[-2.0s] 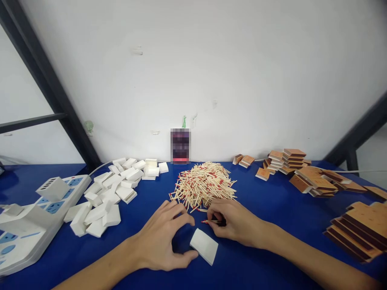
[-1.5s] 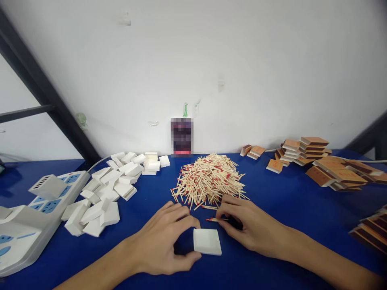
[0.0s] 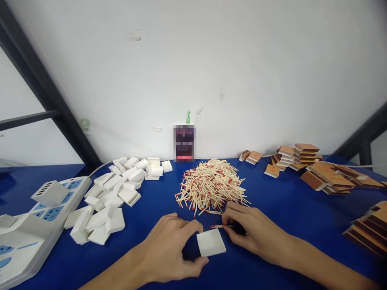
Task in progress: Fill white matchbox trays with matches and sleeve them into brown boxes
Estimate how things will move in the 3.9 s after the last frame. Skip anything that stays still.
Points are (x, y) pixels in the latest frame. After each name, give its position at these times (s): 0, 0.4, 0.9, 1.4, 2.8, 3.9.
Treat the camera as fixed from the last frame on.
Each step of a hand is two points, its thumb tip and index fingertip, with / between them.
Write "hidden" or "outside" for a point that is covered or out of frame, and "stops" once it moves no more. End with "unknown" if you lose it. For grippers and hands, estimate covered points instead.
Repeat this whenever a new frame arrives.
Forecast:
white matchbox tray: (211, 242) (211, 246) (213, 249) (219, 258) (220, 262) (220, 262)
left hand: (202, 265)/(201, 237) (202, 273)/(199, 239) (201, 266)/(205, 239) (207, 281)/(209, 246) (201, 227)/(205, 221) (209, 232)/(206, 229)

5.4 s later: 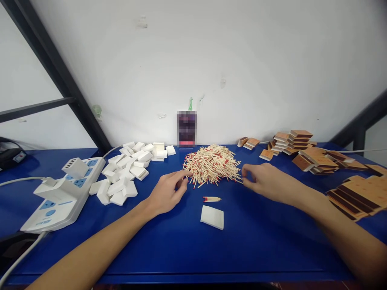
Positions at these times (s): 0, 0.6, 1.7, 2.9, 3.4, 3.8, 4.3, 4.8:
small bunch of red-tipped matches: (212, 199) (212, 199) (212, 199) (212, 199) (212, 199) (213, 200) (214, 207) (214, 207)
red-tipped match: (239, 180) (221, 189) (211, 192) (213, 196) (214, 197) stops
red-tipped match: hidden hidden (201, 185) (209, 187) (211, 195) (209, 197) (208, 198) (205, 194)
left hand: (186, 180)/(192, 175) (190, 185)/(193, 186) (197, 189)/(201, 188) (201, 196)/(209, 191) (202, 196)/(208, 193) (201, 197)/(207, 195) (197, 196)/(207, 198) (198, 192)/(198, 193)
right hand: (244, 178)/(244, 179) (226, 191)/(228, 195) (219, 188)/(214, 187) (221, 193)/(220, 196) (220, 194)/(220, 199) (222, 196)/(219, 201) (221, 195)/(219, 199) (222, 197)/(225, 201)

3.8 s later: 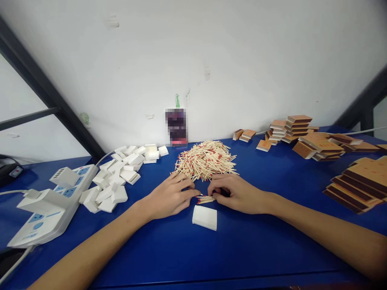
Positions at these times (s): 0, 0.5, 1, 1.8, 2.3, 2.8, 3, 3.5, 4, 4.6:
white matchbox tray: (205, 217) (205, 217) (205, 217) (208, 223) (208, 227) stops
small bunch of red-tipped matches: (206, 200) (206, 207) stops
red-tipped match: hidden hidden hidden hidden hidden (190, 183) (190, 184) (196, 188) (200, 193) (203, 194)
left hand: (193, 197)/(200, 194) (188, 197)/(198, 198) (189, 192)/(190, 194) (197, 227)/(199, 214) (195, 206)/(202, 203) (184, 187)/(187, 185) (186, 187)/(188, 186) (191, 189)/(190, 191) (190, 188)/(192, 186) (195, 198)/(199, 195)
right hand: (215, 194)/(212, 200) (214, 193)/(212, 197) (216, 196)/(218, 199) (204, 195)/(205, 199) (211, 196)/(214, 201) (209, 195)/(213, 200) (209, 195)/(212, 200) (208, 196)/(201, 190) (207, 193)/(206, 197) (209, 194)/(203, 193)

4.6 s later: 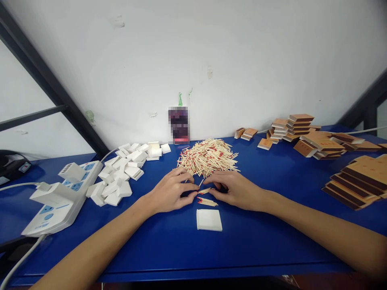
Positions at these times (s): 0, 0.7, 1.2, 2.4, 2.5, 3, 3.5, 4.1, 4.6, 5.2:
small bunch of red-tipped matches: (208, 202) (208, 202) (207, 200) (208, 196) (208, 195) (207, 194) (205, 193) (206, 192) (206, 192) (209, 201)
left hand: (197, 193)/(201, 190) (199, 199)/(201, 190) (202, 207)/(201, 192) (198, 195)/(197, 196) (200, 195)/(199, 196) (204, 200)/(202, 193) (203, 198)/(200, 195) (202, 196)/(201, 195) (200, 195)/(198, 194) (202, 204)/(200, 201)
right hand: (211, 190)/(205, 189) (210, 191)/(208, 192) (210, 202)/(209, 196) (212, 198)/(208, 195) (213, 199)/(208, 195) (210, 196)/(208, 194) (208, 194)/(203, 196) (209, 193)/(205, 196) (209, 194)/(204, 196) (212, 200)/(207, 203)

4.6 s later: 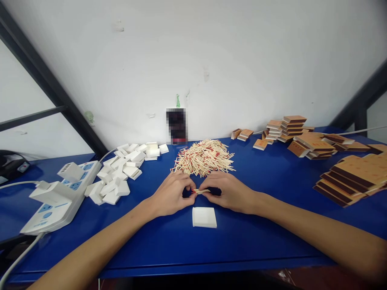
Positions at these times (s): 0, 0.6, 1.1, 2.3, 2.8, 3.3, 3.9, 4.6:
white matchbox tray: (204, 217) (204, 217) (204, 217) (201, 218) (200, 216) (201, 206) (204, 201) (201, 203)
small bunch of red-tipped matches: (202, 191) (204, 199) (203, 210) (200, 220) (201, 218) (202, 208) (206, 202) (202, 205)
left hand: (196, 194)/(194, 193) (197, 202)/(195, 199) (198, 200)/(201, 198) (202, 205)/(200, 197) (192, 193)/(192, 195) (191, 192)/(189, 194) (198, 199)/(197, 200) (194, 206)/(196, 201)
right hand: (204, 192)/(200, 194) (207, 198)/(202, 200) (209, 209)/(204, 213) (207, 219)/(210, 226) (208, 223)/(203, 217) (207, 214)/(209, 214) (208, 211)/(212, 197) (205, 213)/(211, 209)

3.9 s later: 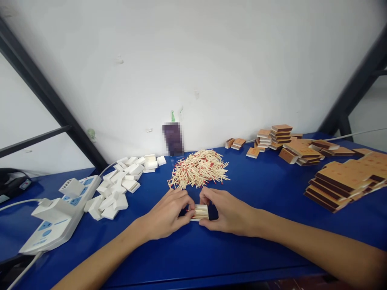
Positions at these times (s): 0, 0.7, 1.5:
left hand: (193, 211)/(192, 213) (189, 218)/(191, 213) (191, 224)/(193, 215)
right hand: (203, 223)/(206, 209) (200, 225)/(206, 221) (200, 223)/(194, 215)

